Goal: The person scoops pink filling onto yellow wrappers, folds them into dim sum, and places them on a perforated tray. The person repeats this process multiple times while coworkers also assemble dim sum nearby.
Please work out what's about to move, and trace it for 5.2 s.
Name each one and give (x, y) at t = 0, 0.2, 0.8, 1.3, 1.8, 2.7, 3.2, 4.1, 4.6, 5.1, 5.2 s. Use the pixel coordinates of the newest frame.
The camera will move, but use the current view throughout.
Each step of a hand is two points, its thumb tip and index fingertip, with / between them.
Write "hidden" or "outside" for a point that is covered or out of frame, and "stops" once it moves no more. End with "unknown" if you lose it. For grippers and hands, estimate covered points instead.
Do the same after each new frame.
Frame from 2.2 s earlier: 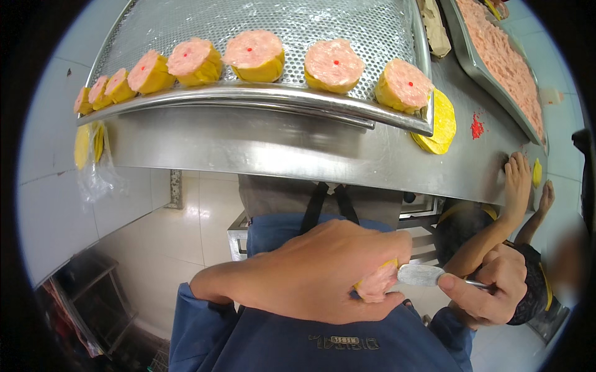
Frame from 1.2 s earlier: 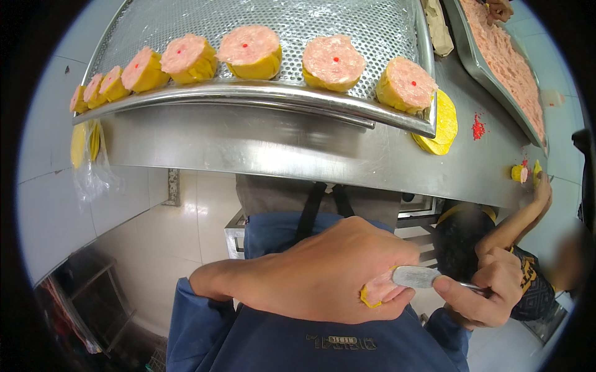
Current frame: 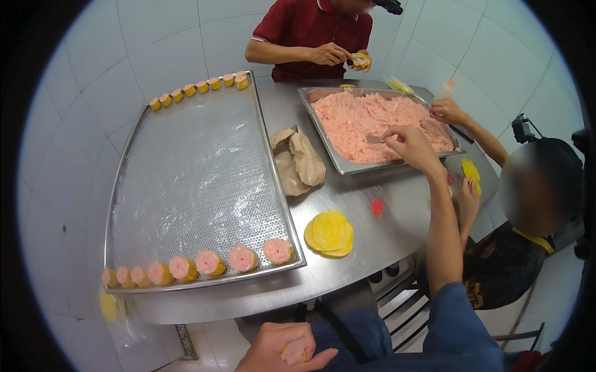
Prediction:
small metal spatula: (380, 139) (367, 146) (365, 143) (371, 136) (376, 134) (377, 150) (351, 331) (369, 324) (374, 324) (372, 327) (370, 335)
yellow dim sum with pink filling: (295, 352) (291, 352) (295, 351) (294, 349) (295, 349) (299, 347) (323, 334) (326, 341) (327, 345) (326, 346) (331, 352)
left hand: (328, 353)/(308, 354) (334, 353)/(306, 358) (335, 351)/(307, 355) (336, 348)/(307, 353) (332, 349)/(304, 354) (333, 350)/(313, 348) (352, 346)/(327, 335) (349, 349)/(327, 337) (350, 351)/(326, 345) (350, 350)/(327, 345) (356, 352)/(333, 346)
right hand: (390, 141)/(388, 139) (382, 142)/(379, 142) (380, 140)/(376, 141) (380, 136)/(377, 137) (382, 135)/(379, 136) (386, 148)/(384, 153) (365, 334)/(355, 331) (388, 335)/(370, 326) (385, 331)/(375, 332) (382, 332)/(373, 334) (382, 335)/(371, 339)

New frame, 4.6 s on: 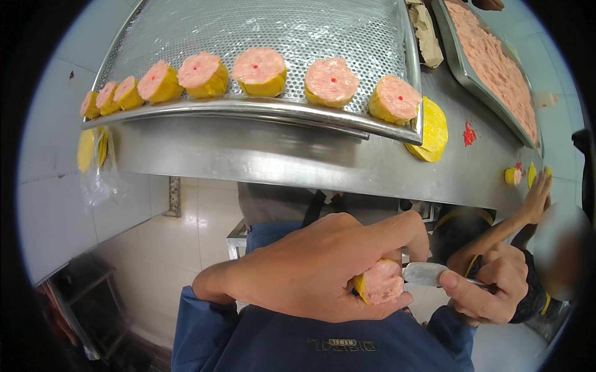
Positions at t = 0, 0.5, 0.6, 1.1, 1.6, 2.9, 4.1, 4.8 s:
small metal spatula: (432, 274) (428, 277) (419, 285) (418, 288) (417, 291) (430, 276) (417, 288) (429, 282)
yellow dim sum with pink filling: (379, 282) (377, 283) (376, 293) (379, 292) (380, 296) (379, 288) (388, 301) (387, 293)
left hand: (406, 306)/(376, 281) (407, 303)/(378, 282) (409, 307)/(385, 286) (410, 308)/(386, 285) (408, 312)/(399, 289) (403, 308)/(389, 284) (407, 312)/(392, 288) (405, 312)/(395, 286)
right hand: (432, 287)/(438, 289) (428, 287)/(435, 290) (424, 289)/(428, 295) (429, 293)/(429, 294) (431, 289)/(427, 296) (435, 292)/(437, 288) (432, 297)/(432, 298) (432, 295)/(434, 294)

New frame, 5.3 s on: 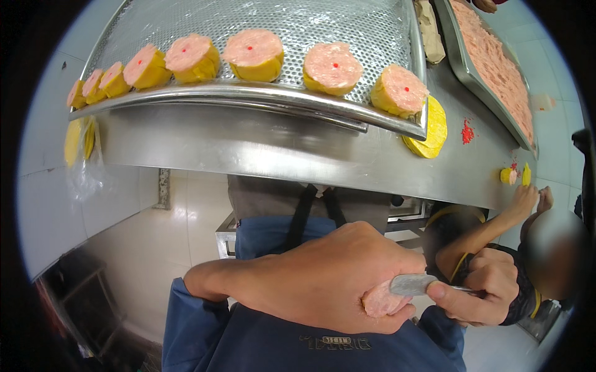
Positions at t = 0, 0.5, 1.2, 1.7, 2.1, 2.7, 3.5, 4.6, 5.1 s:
small metal spatula: (420, 286) (420, 286) (437, 265) (464, 161) (462, 159) (431, 255) (460, 180) (467, 156) (466, 152)
yellow dim sum with pink filling: (384, 299) (386, 301) (386, 282) (362, 269) (370, 258) (400, 233) (421, 208) (399, 43) (397, 42)
left hand: (400, 317)/(389, 292) (404, 319)/(397, 291) (409, 301)/(389, 278) (390, 284)/(421, 243) (396, 276)/(414, 251) (411, 255)/(418, 227) (420, 212)/(459, 165) (394, 51)/(413, 3) (410, 161)/(431, 146)
right hand: (428, 297)/(430, 295) (425, 300)/(428, 300) (445, 282)/(447, 270) (470, 192)/(473, 173) (471, 193)/(473, 172) (445, 276)/(448, 256) (462, 203)/(473, 187) (468, 176)/(472, 162) (466, 174)/(474, 162)

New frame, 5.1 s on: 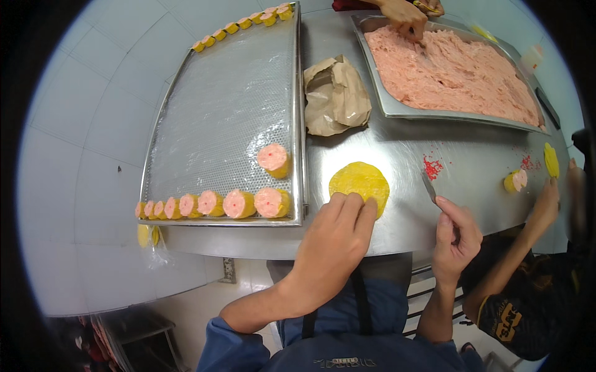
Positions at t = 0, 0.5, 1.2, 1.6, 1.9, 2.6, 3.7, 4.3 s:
small metal spatula: (431, 191) (432, 192) (463, 84) (457, 81) (464, 73) (455, 80) (437, 85) (434, 100)
yellow dim sum wrapper: (359, 184) (388, 228) (363, 243) (365, 246) (366, 249) (367, 250) (368, 249) (364, 246)
left hand: (358, 227)/(372, 207) (370, 232)/(367, 219) (358, 242)/(376, 228) (358, 241)/(384, 229) (360, 243)/(385, 235) (362, 243)/(386, 242) (364, 242)/(390, 239) (360, 233)/(385, 231)
right hand: (440, 212)/(439, 198) (442, 208)/(440, 190) (473, 85)/(473, 83) (470, 81)/(468, 79) (476, 76)/(475, 72) (464, 82)/(461, 83) (447, 84)/(443, 89) (442, 99)/(437, 104)

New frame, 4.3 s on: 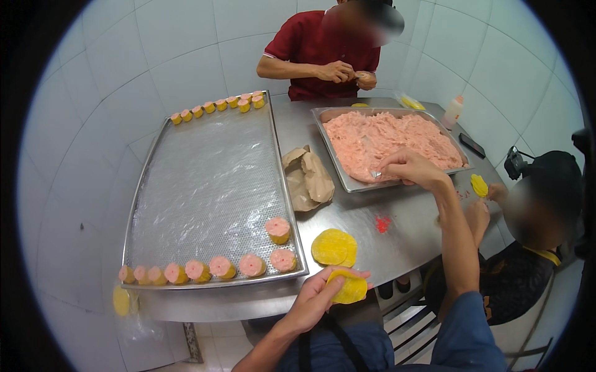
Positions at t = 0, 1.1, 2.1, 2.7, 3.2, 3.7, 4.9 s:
small metal spatula: (378, 173) (370, 308) (389, 344) (387, 344) (394, 343) (371, 350) (383, 339)
yellow dim sum wrapper: (347, 286) (353, 306) (351, 360) (341, 352) (345, 350) (350, 362) (345, 354)
left hand: (342, 277)/(360, 273) (350, 303)/(360, 284) (358, 357)/(346, 350) (357, 359)/(341, 349) (355, 360)/(344, 350) (362, 356)/(353, 344) (359, 362)/(347, 345)
right hand: (384, 171)/(380, 176) (402, 320)/(382, 308) (397, 355)/(372, 345) (393, 349)/(391, 345) (398, 351)/(392, 347) (387, 353)/(381, 348) (392, 344)/(385, 341)

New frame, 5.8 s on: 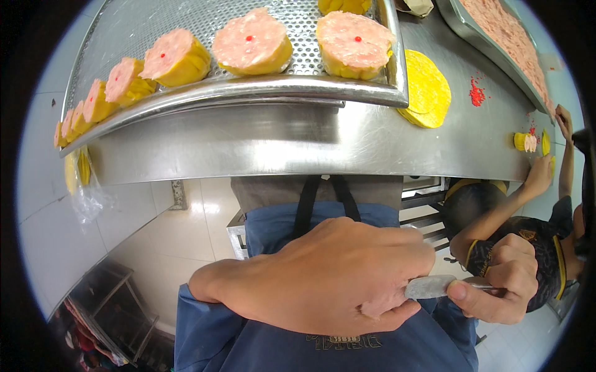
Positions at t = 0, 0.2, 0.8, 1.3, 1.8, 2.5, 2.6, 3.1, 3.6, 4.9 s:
small metal spatula: (439, 286) (427, 297) (421, 294) (423, 293) (424, 293) (442, 282) (435, 294) (437, 288) (435, 293) (437, 279)
yellow dim sum wrapper: (384, 299) (385, 303) (392, 310) (389, 312) (389, 312) (384, 301) stops
left hand: (409, 308)/(405, 274) (411, 313)/(398, 290) (413, 309)/(391, 289) (413, 307)/(402, 292) (416, 313)/(400, 289) (405, 310)/(397, 289) (410, 321)/(401, 296) (410, 319)/(407, 288) (412, 318)/(400, 296) (412, 310)/(397, 282)
right hand: (443, 294)/(449, 296) (435, 298)/(440, 304) (433, 295)/(439, 301) (433, 294)/(438, 304) (435, 295)/(440, 298) (443, 286)/(452, 290) (438, 296)/(448, 302) (442, 292)/(448, 297) (439, 293)/(445, 300) (438, 286)/(447, 288)

